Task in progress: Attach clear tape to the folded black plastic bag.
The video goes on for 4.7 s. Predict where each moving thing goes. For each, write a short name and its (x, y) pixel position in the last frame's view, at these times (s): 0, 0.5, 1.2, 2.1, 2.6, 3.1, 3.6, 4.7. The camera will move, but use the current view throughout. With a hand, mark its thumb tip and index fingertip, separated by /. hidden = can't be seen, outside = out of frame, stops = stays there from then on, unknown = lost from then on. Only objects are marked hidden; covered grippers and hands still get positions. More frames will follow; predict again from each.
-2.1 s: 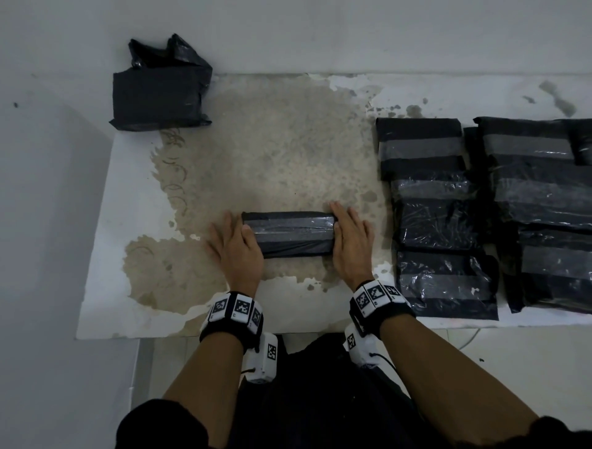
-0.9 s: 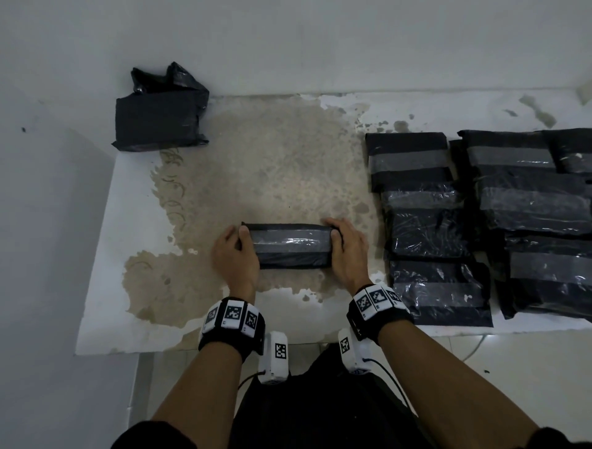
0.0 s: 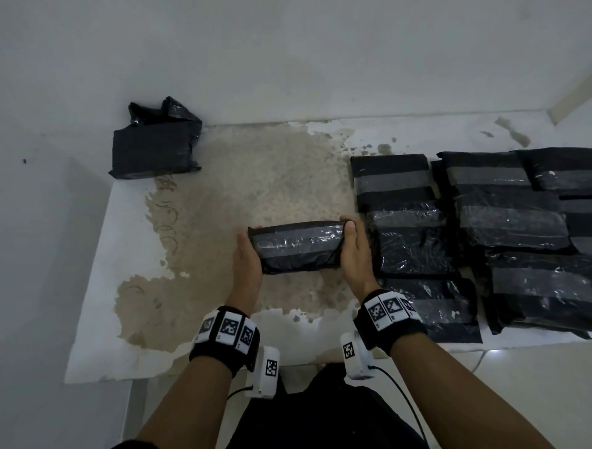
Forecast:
taped black plastic package: (298, 246) (291, 268) (295, 266) (306, 250) (310, 246) (319, 247) (317, 248) (324, 244)
left hand: (243, 228)/(267, 231) (265, 252)/(246, 248) (269, 258)/(262, 246) (279, 239)/(273, 239) (271, 235)/(272, 237) (271, 242)/(285, 242) (268, 239)/(286, 241) (279, 236)/(292, 239)
right hand: (350, 223)/(341, 221) (319, 248)/(331, 239) (327, 244)/(324, 239) (353, 226)/(345, 223) (343, 236)/(346, 222) (359, 238)/(357, 229) (362, 233)/(354, 227) (377, 224)/(359, 225)

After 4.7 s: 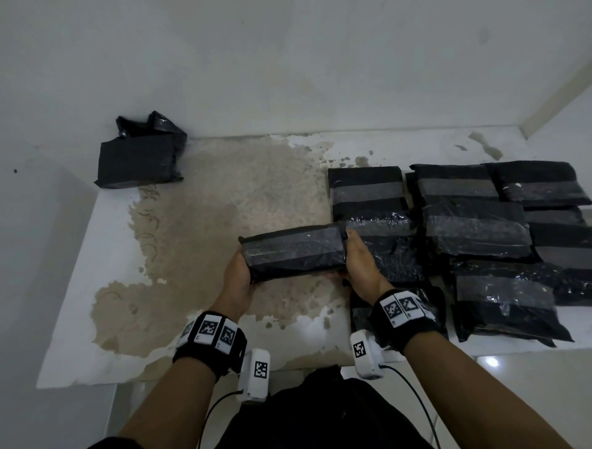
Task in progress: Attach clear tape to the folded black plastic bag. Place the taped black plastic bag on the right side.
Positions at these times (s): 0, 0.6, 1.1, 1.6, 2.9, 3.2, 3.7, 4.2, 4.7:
taped black plastic package: (294, 252) (338, 231) (351, 211) (358, 174) (376, 188) stops
black plastic bag: (141, 156) (141, 156) (141, 156) (141, 156) (141, 156) (141, 156) (141, 156) (142, 157) (191, 161)
left hand: (252, 244)/(265, 247) (308, 219)/(309, 224) (318, 215)/(319, 215) (331, 178)/(329, 182) (244, 255)/(232, 236) (200, 270)/(182, 255) (168, 272)/(161, 256) (175, 280)/(157, 254) (171, 279)/(158, 256)
right hand: (346, 232)/(330, 234) (384, 219)/(382, 220) (398, 206)/(397, 207) (366, 234)/(381, 203) (355, 258)/(361, 232) (288, 246)/(295, 230) (164, 187)/(186, 167) (149, 162)/(188, 159) (204, 162)/(223, 161)

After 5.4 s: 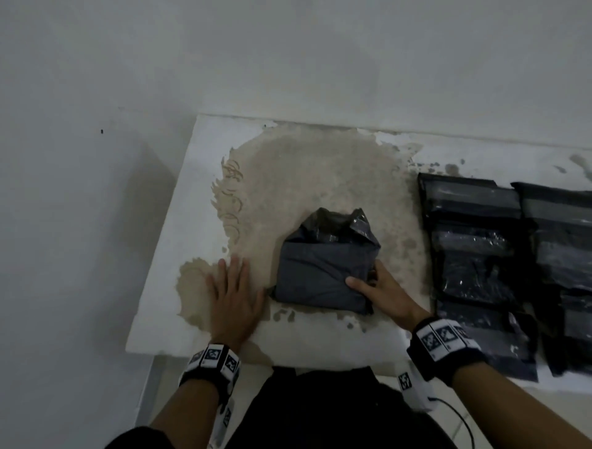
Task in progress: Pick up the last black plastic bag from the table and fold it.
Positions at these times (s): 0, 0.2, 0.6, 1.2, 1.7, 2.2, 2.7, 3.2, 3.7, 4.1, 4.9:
black plastic bag: (326, 266) (322, 277) (326, 279) (333, 276) (338, 278) (338, 274) (342, 275) (352, 271) (354, 271) (348, 270) (340, 277)
left hand: (263, 290)/(244, 265) (260, 295)/(248, 270) (304, 248)/(299, 251) (295, 238)/(303, 247) (299, 239)/(305, 242) (314, 241)/(323, 220) (317, 223)/(317, 221) (322, 224)/(319, 226) (323, 217)/(320, 215) (318, 218)/(317, 220) (302, 240)/(307, 248)
right hand: (348, 278)/(356, 263) (345, 290)/(355, 272) (351, 251)/(362, 243) (377, 245)/(387, 228) (377, 236)/(379, 232) (385, 232)/(388, 231) (397, 228)/(399, 232) (405, 219)/(403, 221) (406, 217)/(409, 218) (376, 248)/(375, 239) (379, 262)/(380, 263)

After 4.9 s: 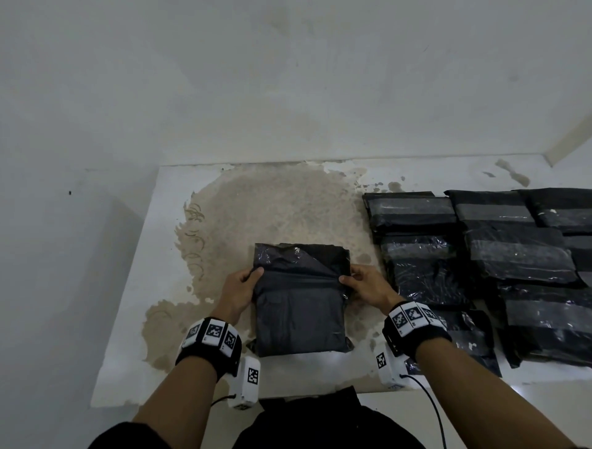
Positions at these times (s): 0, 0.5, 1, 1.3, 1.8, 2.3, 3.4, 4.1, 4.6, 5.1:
black plastic bag: (301, 300) (303, 302) (305, 305) (307, 303) (307, 301) (307, 297) (306, 300) (305, 290) stops
left hand: (261, 269)/(267, 276) (263, 258)/(263, 268) (262, 255)/(261, 269) (267, 255)/(267, 266) (266, 262)/(265, 267) (262, 264)/(265, 270) (265, 262)/(274, 255) (262, 252)/(261, 262) (260, 249)/(265, 258) (256, 251)/(254, 261)
right hand: (336, 280)/(339, 281) (344, 285)/(340, 285) (344, 257)/(345, 268) (347, 256)/(346, 266) (351, 255)/(348, 260) (350, 260)/(350, 271) (346, 256)/(339, 256) (354, 252)/(348, 253) stops

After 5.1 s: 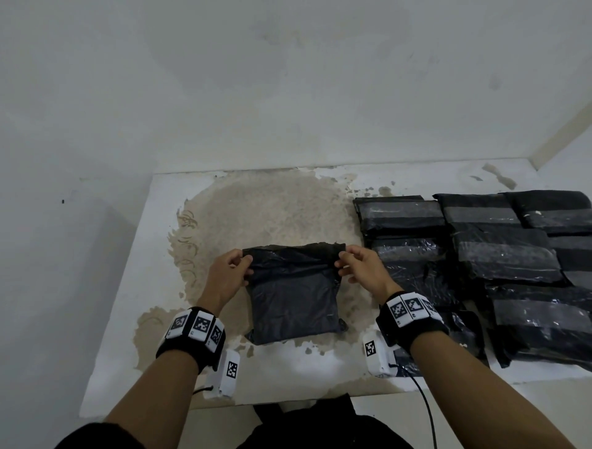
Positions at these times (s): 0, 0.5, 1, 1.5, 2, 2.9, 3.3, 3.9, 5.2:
black plastic bag: (294, 293) (293, 292) (291, 295) (292, 298) (288, 291) (288, 291) (287, 291) (286, 294) (269, 291)
left hand: (248, 256)/(246, 266) (247, 245)/(253, 259) (243, 271)/(253, 259) (248, 274)/(249, 271) (245, 269)/(245, 265) (245, 275)/(243, 270) (245, 278)/(237, 269) (243, 276)/(238, 266) (262, 295)/(257, 273)
right hand: (342, 254)/(339, 259) (339, 246)/(336, 254) (340, 263)/(332, 258) (339, 275)/(330, 267) (330, 274)/(325, 263) (333, 276)/(325, 265) (332, 276)/(326, 267) (330, 278)/(323, 271) (310, 276)/(305, 269)

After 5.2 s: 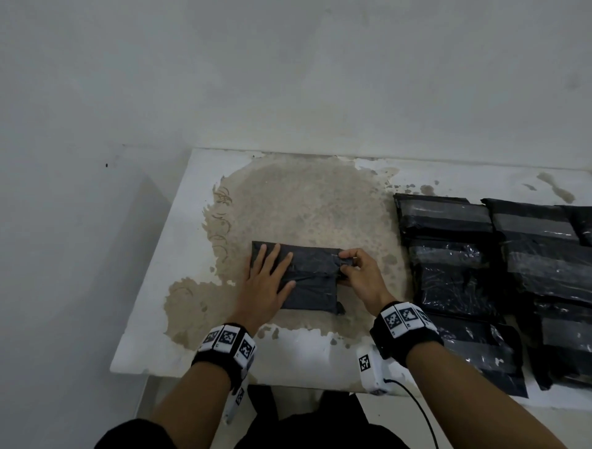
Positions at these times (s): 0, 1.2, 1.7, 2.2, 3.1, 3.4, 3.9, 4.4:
black plastic bag: (301, 277) (274, 275) (274, 277) (272, 276) (270, 265) (273, 253) (283, 251) (284, 267)
left hand: (294, 279)/(289, 257) (263, 278)/(260, 260) (267, 282)/(258, 260) (264, 270)/(259, 254) (242, 228)/(242, 233) (228, 214)/(235, 220) (250, 234)/(249, 234) (234, 223)/(250, 227)
right hand: (343, 267)/(340, 260) (275, 275)/(275, 255) (277, 283)/(281, 257) (281, 268)/(278, 250) (301, 216)/(300, 218) (311, 206)/(310, 207) (313, 212)/(309, 211) (316, 239)/(306, 239)

